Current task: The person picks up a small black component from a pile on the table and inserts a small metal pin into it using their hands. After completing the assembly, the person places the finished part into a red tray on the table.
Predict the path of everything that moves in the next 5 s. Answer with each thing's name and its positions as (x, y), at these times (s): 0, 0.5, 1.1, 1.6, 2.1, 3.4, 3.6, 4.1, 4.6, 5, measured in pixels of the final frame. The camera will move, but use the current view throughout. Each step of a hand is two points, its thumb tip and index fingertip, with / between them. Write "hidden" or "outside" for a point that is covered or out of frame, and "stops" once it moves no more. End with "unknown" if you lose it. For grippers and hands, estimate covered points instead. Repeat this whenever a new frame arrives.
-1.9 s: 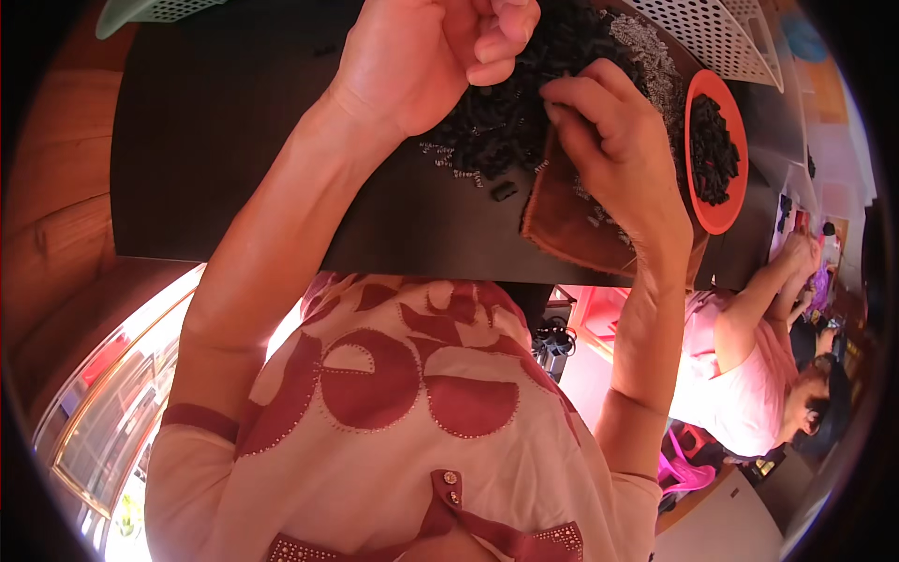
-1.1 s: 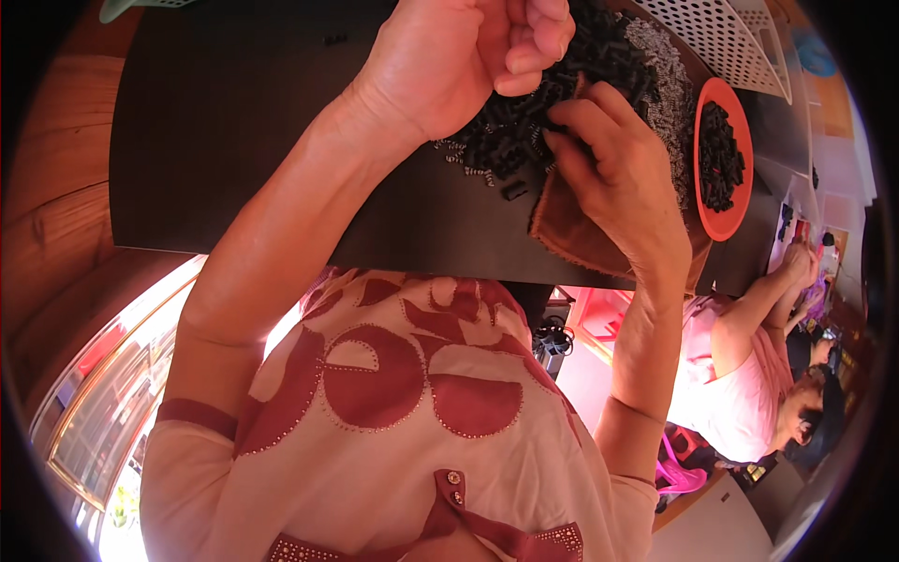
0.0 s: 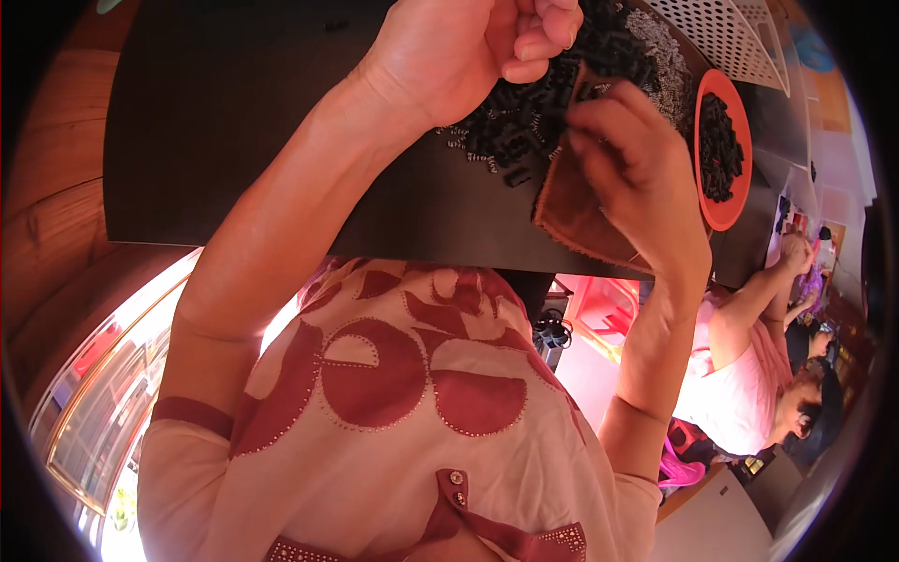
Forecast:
small black plastic housing: hidden hidden hidden hidden (593, 38) (626, 101) (626, 102) (624, 103) (612, 99) (615, 110)
small black plastic insert: hidden hidden hidden (536, 144) (612, 108) (642, 121) (638, 123) (627, 120) (618, 110) (618, 120)
left hand: outside outside outside outside outside/(587, 42) (623, 48)/(618, 98) (622, 51)/(608, 108) (624, 56)/(604, 108) (616, 56)/(612, 101) (618, 63)/(606, 109)
right hand: (590, 130)/(585, 110) (561, 150)/(556, 128) (556, 146)/(555, 133) (546, 147)/(555, 141) (617, 129)/(623, 113) (631, 129)/(649, 116) (623, 130)/(647, 115) (613, 125)/(643, 113) (601, 117)/(634, 99) (595, 122)/(628, 111)

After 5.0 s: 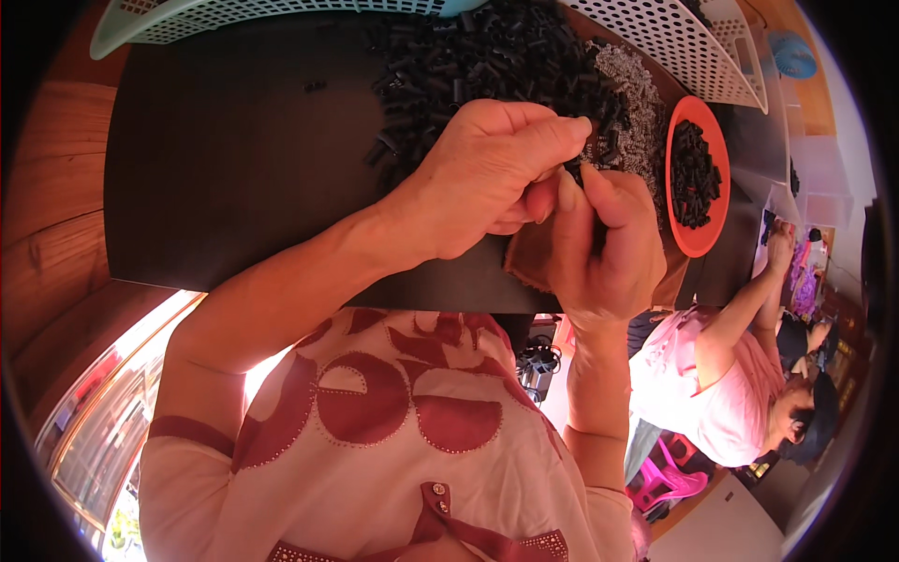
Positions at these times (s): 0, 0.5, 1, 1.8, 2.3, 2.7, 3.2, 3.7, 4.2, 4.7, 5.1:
small black plastic housing: (573, 164) (581, 186) (578, 205) hidden hidden hidden hidden hidden hidden hidden hidden
small black plastic insert: (576, 174) (581, 199) (577, 213) hidden hidden hidden hidden hidden hidden hidden hidden
small black plastic housing: hidden hidden hidden hidden (549, 172) (586, 181) (595, 190) (599, 173) (569, 95) (569, 97) (568, 104)
left hand: (577, 117)/(564, 165) (599, 132)/(581, 184) (611, 147)/(580, 206) outside/(464, 73) outside/(498, 76) (563, 59)/(540, 133) (613, 162)/(582, 195) (593, 141)/(595, 175) (557, 89)/(563, 108) (545, 65)/(554, 82) (547, 74)/(553, 93)
right hand: (556, 176)/(584, 166) (552, 197)/(593, 159) (542, 199)/(586, 188) (697, 162)/(700, 158) (559, 178)/(558, 162) (574, 190)/(586, 175) (587, 192)/(600, 170) (600, 188)/(612, 165) (593, 201)/(590, 188) (555, 179)/(549, 162) (541, 174)/(549, 166)

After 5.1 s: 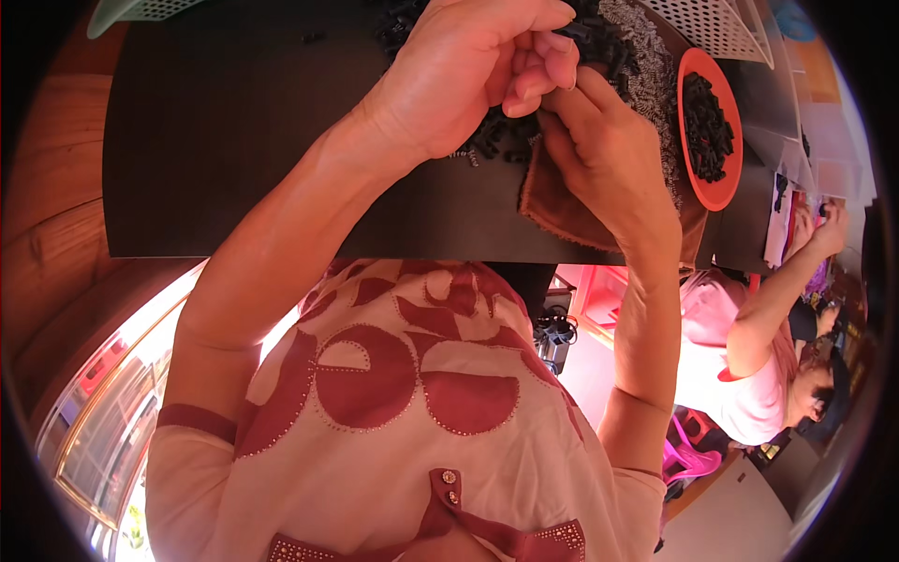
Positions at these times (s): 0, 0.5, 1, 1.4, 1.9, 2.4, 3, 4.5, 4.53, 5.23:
small black plastic housing: (574, 31) (574, 40) (575, 49) (589, 94) (586, 76) hidden hidden (540, 5) (540, 5) (587, 87)
small metal spring: hidden hidden (592, 111) (606, 110) (596, 76) hidden hidden hidden hidden hidden
small black plastic insert: hidden hidden hidden hidden hidden hidden hidden (509, 122) (514, 122) (612, 116)
left hand: (548, 0)/(557, 20) (552, 4)/(558, 24) (552, 9)/(557, 32) (587, 59)/(588, 82) (567, 43)/(575, 66) outside outside outside/(526, 4) outside/(527, 4) (583, 53)/(580, 84)
right hand: (551, 116)/(559, 108) (555, 119)/(563, 111) (598, 123)/(598, 116) (622, 118)/(619, 113) (611, 80)/(598, 95) (554, 89)/(552, 80) (516, 135)/(525, 128) (520, 131)/(530, 125) (522, 130)/(531, 122) (618, 132)/(626, 122)

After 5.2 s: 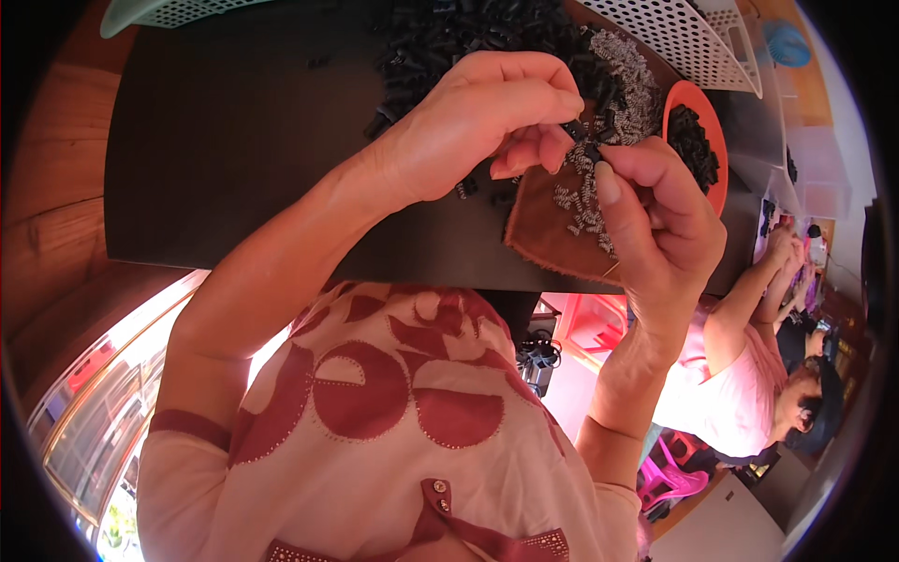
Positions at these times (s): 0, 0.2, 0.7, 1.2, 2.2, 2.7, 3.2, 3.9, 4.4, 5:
small black plastic housing: (573, 128) (577, 138) (583, 147) (581, 153) (581, 165) (584, 169) (583, 166) (583, 155) (585, 167) (588, 166)
small black plastic insert: (594, 155) (593, 156) (595, 165) (590, 169) (587, 174) stops
left hand: (571, 96)/(567, 125) (572, 103)/(569, 129) (582, 111)/(577, 139) (596, 109)/(574, 153) (600, 124)/(583, 168) (601, 129)/(582, 172) (601, 123)/(585, 164) (580, 106)/(580, 154) (592, 126)/(579, 165) (595, 117)/(573, 163)
right hand: (599, 170)/(607, 160) (598, 173)/(604, 165) (600, 180)/(611, 163) (592, 181)/(607, 164) (582, 184)/(597, 171) (577, 187)/(598, 178) (575, 185)/(598, 175) (582, 185)/(603, 170) (581, 180)/(596, 178) (562, 173)/(589, 122)

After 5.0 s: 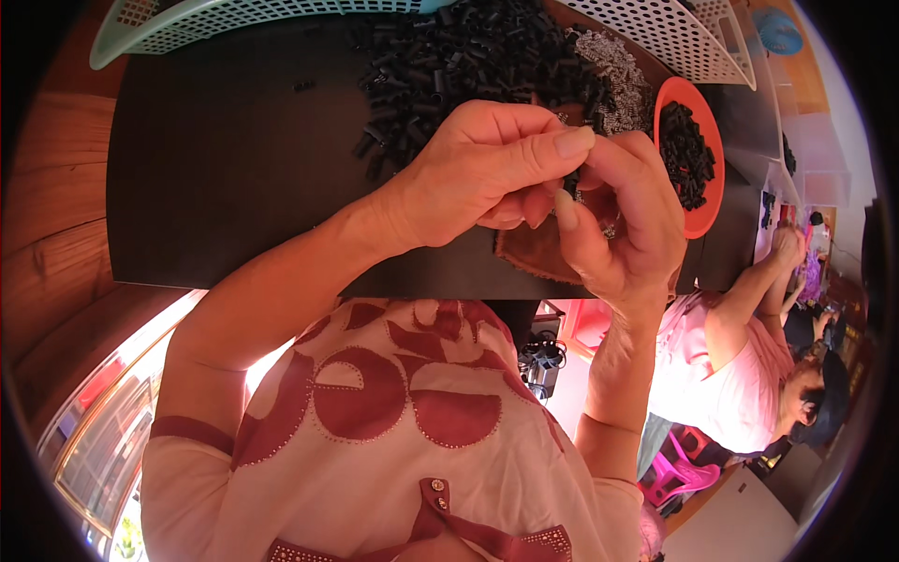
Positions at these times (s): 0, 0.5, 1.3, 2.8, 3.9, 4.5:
small black plastic housing: hidden hidden hidden (586, 171) (568, 95) (570, 97)
left hand: (577, 128)/(557, 175) (580, 131)/(560, 183) (507, 60)/(498, 125) (589, 147)/(551, 175) (546, 88)/(554, 95) (542, 77)/(553, 93)
right hand: (547, 187)/(572, 134) (538, 185)/(579, 172) (686, 162)/(697, 148) (579, 172)/(592, 161) (595, 172)/(590, 157) (597, 139)/(591, 117)

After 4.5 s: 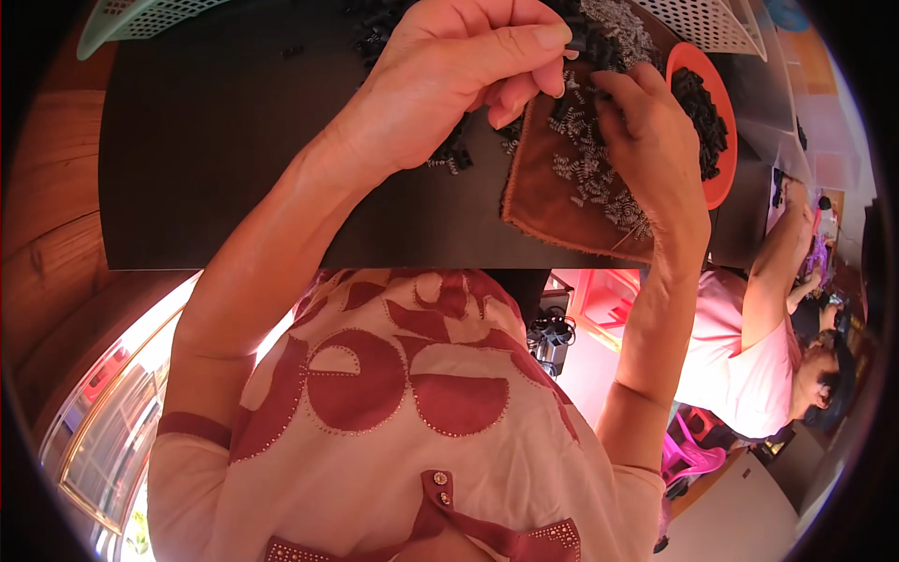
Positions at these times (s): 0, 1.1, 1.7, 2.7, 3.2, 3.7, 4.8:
small black plastic housing: (576, 44) (576, 50) (573, 59) hidden hidden hidden (530, 54)
small black plastic insert: hidden hidden hidden hidden hidden (478, 104) (585, 60)
left hand: (544, 21)/(557, 42) (545, 14)/(564, 38) (547, 33)/(577, 58) outside outside outside (501, 23)/(524, 53)
right hand: (606, 98)/(598, 75) (596, 73)/(597, 68) (592, 67)/(590, 45) (507, 111)/(494, 94) (487, 118)/(476, 103) (489, 109)/(499, 105) (590, 63)/(579, 31)

